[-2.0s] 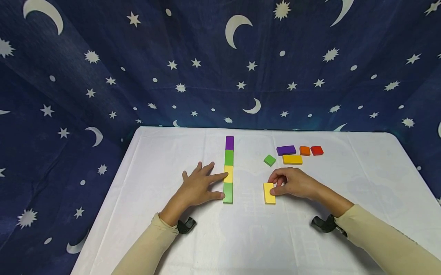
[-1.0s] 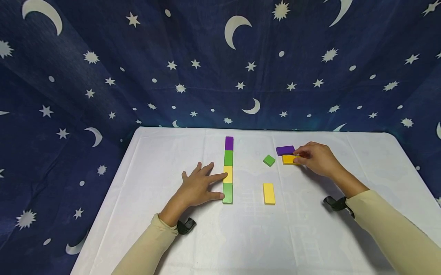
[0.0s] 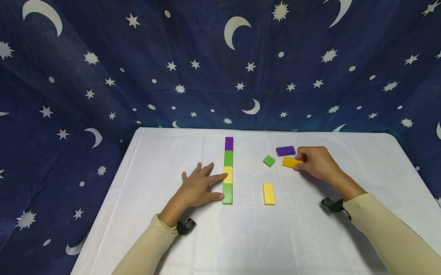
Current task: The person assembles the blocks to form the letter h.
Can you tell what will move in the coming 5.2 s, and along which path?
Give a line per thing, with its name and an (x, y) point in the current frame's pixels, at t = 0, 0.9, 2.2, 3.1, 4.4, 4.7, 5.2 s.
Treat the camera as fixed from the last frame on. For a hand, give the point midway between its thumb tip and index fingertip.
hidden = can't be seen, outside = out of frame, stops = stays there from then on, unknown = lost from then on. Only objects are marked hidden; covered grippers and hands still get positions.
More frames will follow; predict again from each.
golden yellow rectangular block: (293, 163) (287, 162) (270, 169) (266, 172) stops
right hand: (299, 166) (289, 161) (272, 166) (269, 171) (269, 174) (269, 174) (270, 181)

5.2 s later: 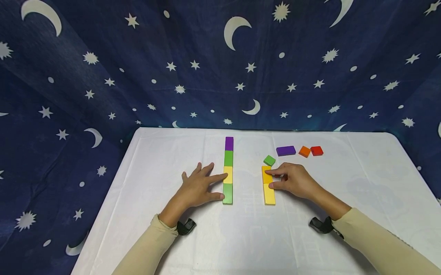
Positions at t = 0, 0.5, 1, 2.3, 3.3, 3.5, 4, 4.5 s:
purple rectangular block: (286, 150) (286, 150) (286, 150) (286, 151) (286, 152) (285, 153) (280, 152) (266, 148)
right hand: (270, 181) (271, 182) (270, 181) (285, 148) (287, 152) (287, 152) (280, 149) (264, 145)

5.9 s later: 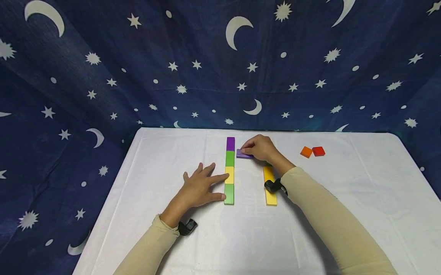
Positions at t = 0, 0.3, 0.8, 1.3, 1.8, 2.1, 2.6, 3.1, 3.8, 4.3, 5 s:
right hand: (243, 150) (244, 151) (249, 153) (250, 153) (249, 153) (249, 152) (249, 152) (249, 152) (249, 152) (249, 151) (261, 146)

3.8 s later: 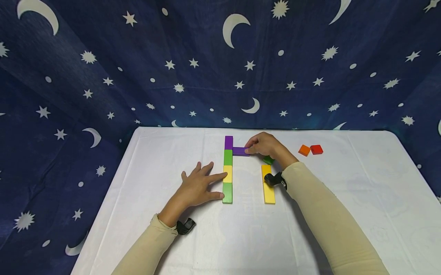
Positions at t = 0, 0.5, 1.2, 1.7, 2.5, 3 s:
right hand: (247, 151) (247, 150) (259, 145) (271, 157) stops

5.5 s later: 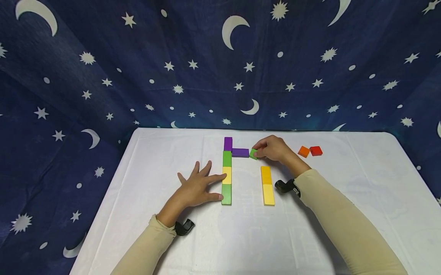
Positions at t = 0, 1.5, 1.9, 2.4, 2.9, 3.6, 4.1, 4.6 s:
right hand: (255, 152) (255, 151) (244, 149) (234, 158) (233, 160) (243, 146) (283, 140) (303, 148)

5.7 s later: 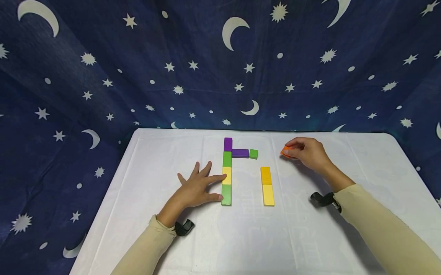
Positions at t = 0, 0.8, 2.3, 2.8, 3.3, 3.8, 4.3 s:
orange square block: (286, 152) (269, 153) (263, 155) stops
right hand: (287, 149) (271, 150) (267, 153) stops

